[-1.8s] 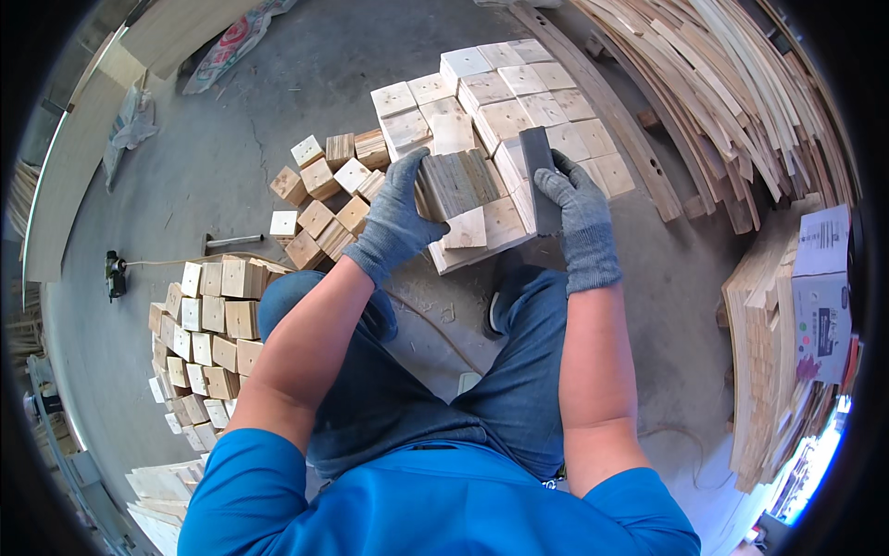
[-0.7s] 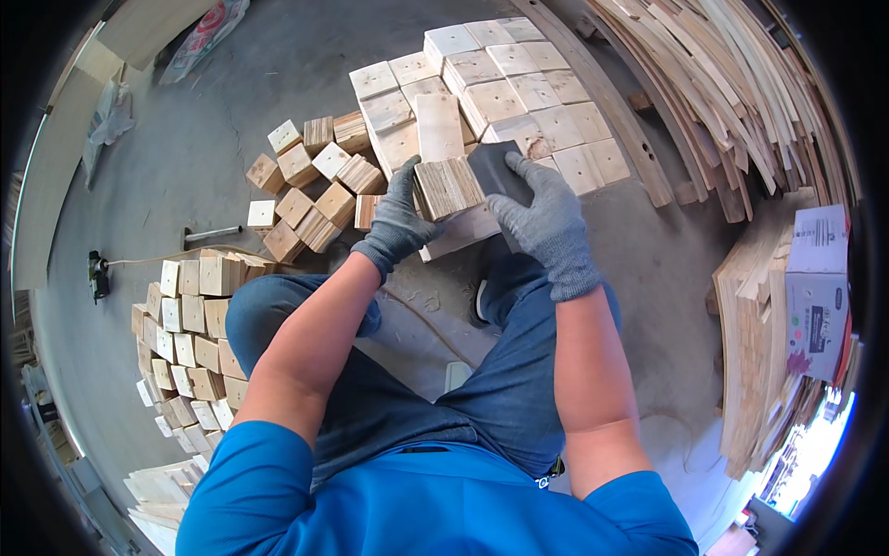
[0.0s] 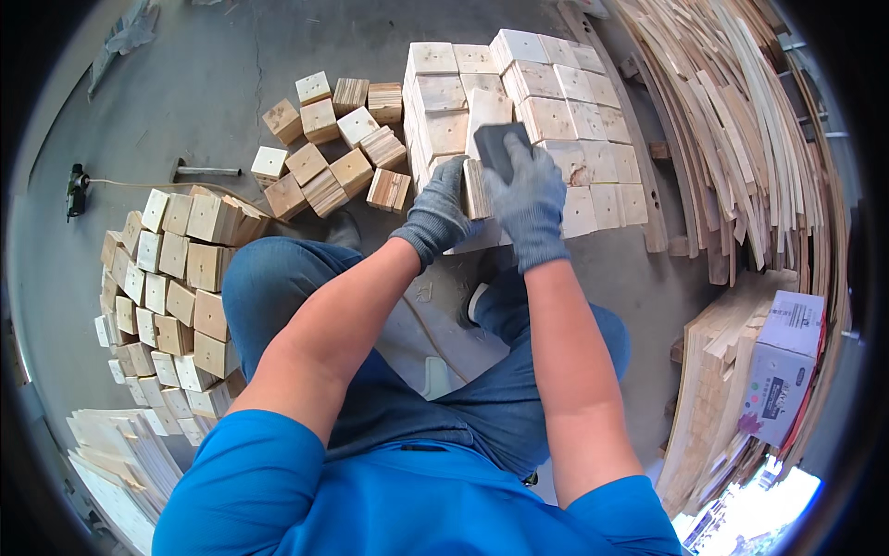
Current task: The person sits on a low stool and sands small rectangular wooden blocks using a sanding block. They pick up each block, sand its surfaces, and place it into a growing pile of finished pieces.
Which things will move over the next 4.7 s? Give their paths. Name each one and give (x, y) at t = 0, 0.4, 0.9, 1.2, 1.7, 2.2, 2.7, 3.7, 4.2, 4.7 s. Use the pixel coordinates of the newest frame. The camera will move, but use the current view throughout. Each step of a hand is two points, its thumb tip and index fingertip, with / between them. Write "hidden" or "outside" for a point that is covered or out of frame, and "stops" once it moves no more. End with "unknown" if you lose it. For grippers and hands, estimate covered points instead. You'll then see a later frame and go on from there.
dark gray sanding block: (506, 158) (496, 224) (506, 134) (496, 231) (532, 146) (510, 199) (557, 175) (562, 210) (577, 207) (571, 220)
layered wooden block: (482, 189) (492, 181) (483, 187) (491, 182) (488, 187) (484, 188) (492, 187) (473, 190) (481, 218) (485, 227)
left hand: (485, 216)/(462, 158) (475, 207)/(461, 156) (490, 216)/(469, 160) (471, 203)/(460, 156) (484, 216)/(468, 162) (480, 212)/(462, 159) (480, 218)/(462, 160) (448, 218)/(462, 133) (442, 240)/(475, 155) (435, 242)/(494, 174)
right hand: (485, 175)/(509, 138) (476, 245)/(502, 203) (489, 151)/(515, 118) (473, 255)/(503, 213) (514, 158)/(541, 132) (492, 216)/(519, 179) (546, 175)/(569, 151) (558, 229)/(565, 177) (570, 220)/(577, 177) (575, 239)/(566, 198)

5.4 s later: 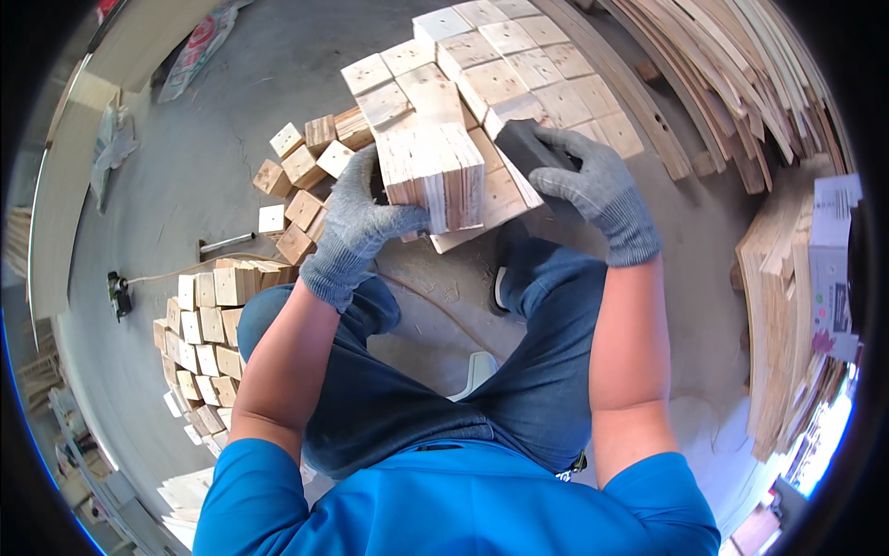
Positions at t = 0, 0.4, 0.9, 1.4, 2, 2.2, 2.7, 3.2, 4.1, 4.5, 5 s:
dark gray sanding block: (538, 163) (531, 147) (478, 147) (468, 141) (526, 131) (515, 112) (513, 108) (581, 107) (620, 115) (611, 122) (605, 119)
layered wooden block: (432, 178) (417, 163) (404, 159) (393, 158) (255, 175) (173, 256) (258, 475) (353, 474) (278, 494) (266, 488) (265, 486)
left hand: (431, 208)/(395, 146) (396, 168)/(402, 152) (394, 163)/(396, 151) (383, 155)/(391, 150) (234, 185)/(263, 163) (163, 263)/(183, 232) (262, 466)/(264, 457) (360, 457)/(363, 464) (278, 481)/(289, 488) (272, 480)/(278, 478) (276, 477)/(283, 475)
right hand: (535, 180)/(540, 137) (516, 155)/(534, 114) (464, 176)/(485, 119) (460, 175)/(469, 115) (518, 146)/(525, 93) (508, 122)/(520, 76) (508, 114)/(513, 76) (579, 85)/(566, 87) (615, 88)/(607, 90) (602, 92)/(598, 94) (596, 88)/(592, 91)

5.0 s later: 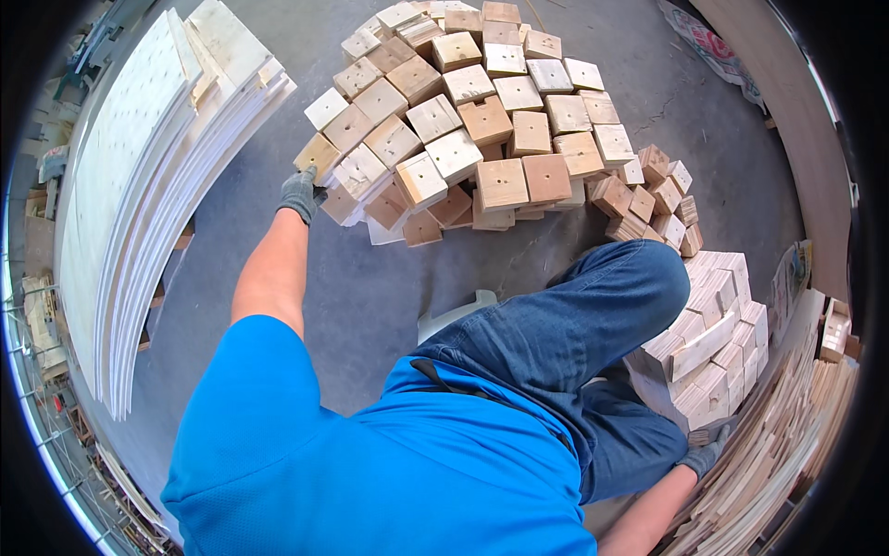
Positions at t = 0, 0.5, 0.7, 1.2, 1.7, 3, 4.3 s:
dark gray sanding block: (711, 432) (705, 436) (705, 433) (699, 437) (690, 455) (649, 497) (696, 446)
layered wooden block: (643, 277) (643, 277) (643, 277) (643, 277) (643, 277) (631, 267) (717, 296)
left hand: (312, 163)/(313, 169) (308, 199)/(310, 208) (330, 250)/(322, 254) (456, 270)/(451, 260) (577, 214)/(581, 204) (623, 270)/(645, 261) (720, 289)/(716, 284)
right hand: (731, 426)/(723, 420) (722, 431)/(715, 426) (723, 430)/(714, 427) (713, 440)/(712, 430) (700, 460)/(698, 454) (656, 508)/(644, 501) (703, 447)/(704, 444)

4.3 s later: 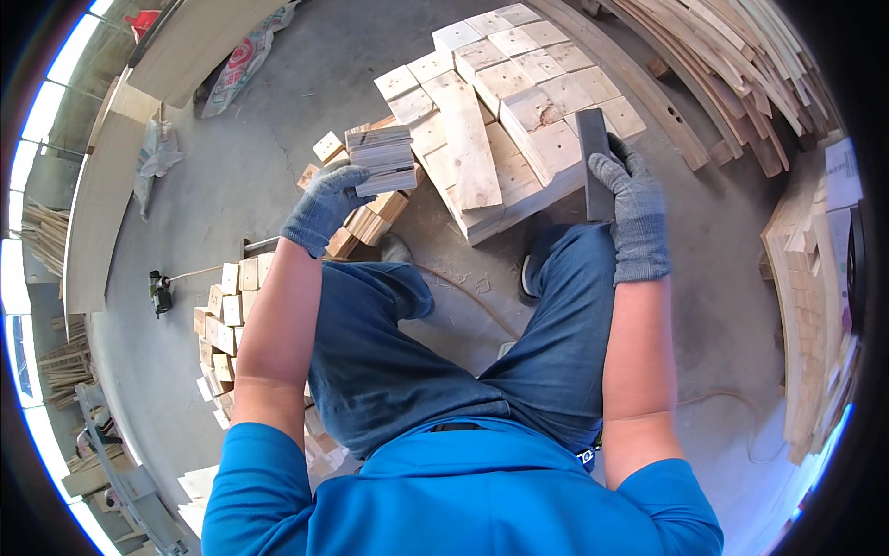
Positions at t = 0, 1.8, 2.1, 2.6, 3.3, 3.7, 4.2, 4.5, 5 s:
dark gray sanding block: (596, 164) (602, 174) (586, 173) (572, 180) (513, 194) (484, 162) (497, 191) (478, 168) (510, 208)
layered wooden block: (381, 160) (467, 161) (469, 156) (475, 155) (481, 172) (482, 180) (492, 166) (494, 168) (497, 172)
left hand: (360, 171)/(370, 160) (465, 154)/(443, 124) (457, 198)/(436, 132) (477, 190)/(457, 142) (499, 204)/(460, 151) (505, 201)/(472, 155) stops
right hand: (592, 158)/(602, 139) (595, 170)/(610, 146) (576, 175)/(595, 143) (557, 191)/(578, 153) (507, 223)/(521, 173) (478, 182)/(487, 141) (489, 214)/(496, 168) (471, 191)/(477, 149) (499, 231)/(507, 186)

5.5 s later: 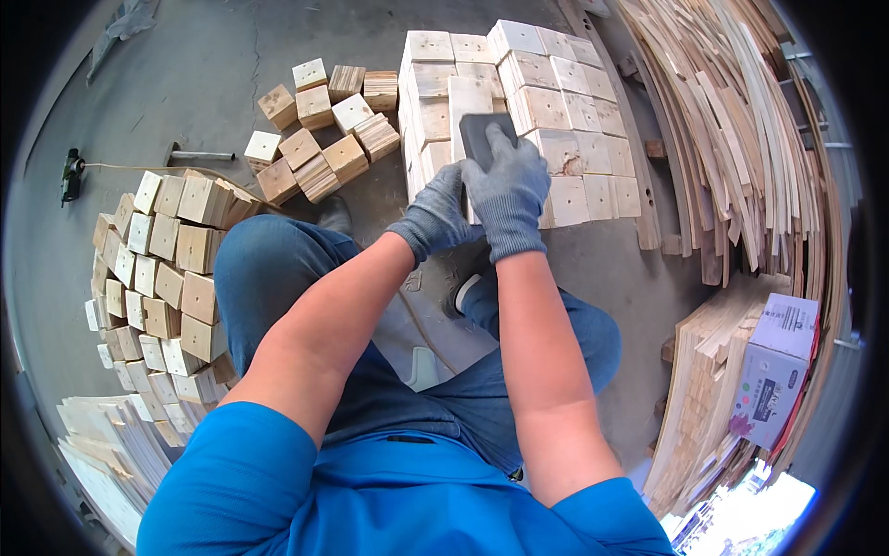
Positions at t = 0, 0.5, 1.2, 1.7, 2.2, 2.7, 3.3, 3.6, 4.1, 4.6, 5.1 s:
dark gray sanding block: (489, 145) (501, 209) (513, 235) (532, 167) (525, 177) (590, 190) (577, 207) (585, 214) (574, 212) (549, 237) (496, 189)
layered wooden block: (476, 199) (485, 184) (491, 192) (489, 194) (485, 195) (492, 195) (476, 188) (494, 174) (488, 194) (489, 195) (473, 196)
left hand: (492, 228)/(475, 168) (488, 222)/(472, 166) (488, 221)/(474, 167) (490, 226)/(475, 168) (487, 224)/(473, 167) (485, 226)/(472, 167) (473, 221)/(463, 157) (469, 206)/(483, 148) (459, 230)/(480, 198) (475, 232)/(457, 149) (479, 227)/(467, 163)
right hand: (471, 167)/(497, 133) (483, 225)/(512, 188) (493, 248)/(524, 213) (512, 180)/(540, 154) (506, 192)/(534, 161) (570, 194)/(600, 171) (567, 217)/(595, 190) (572, 220)/(600, 196) (563, 219)/(590, 193) (526, 253)/(563, 221) (478, 206)/(502, 170)

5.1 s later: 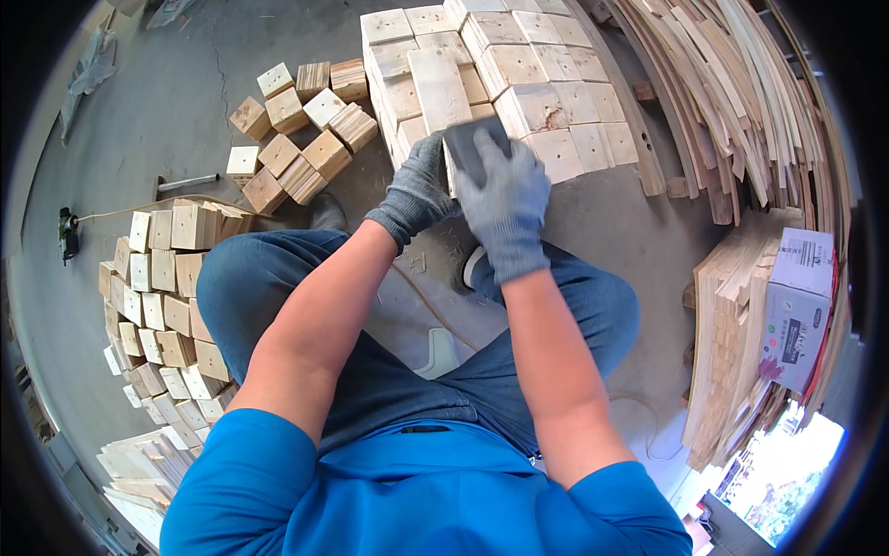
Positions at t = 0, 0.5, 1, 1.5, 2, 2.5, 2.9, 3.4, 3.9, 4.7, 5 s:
dark gray sanding block: (481, 156) (535, 199) (508, 102) (499, 216) (505, 88) (501, 207) (504, 92) (495, 203) (484, 119) (547, 122) (584, 170)
layered wooden block: (460, 167) (481, 164) (477, 165) (486, 160) (487, 165) (487, 160) (488, 166) (485, 156) (476, 168) stops
right hand: (465, 176)/(483, 135) (509, 213)/(541, 174) (492, 119)/(514, 86) (479, 235)/(504, 190) (485, 109)/(506, 77) (482, 226)/(505, 181) (487, 112)/(508, 80) (475, 225)/(499, 178) (469, 144)/(489, 103) (529, 134)/(556, 104) (566, 176)/(596, 148)

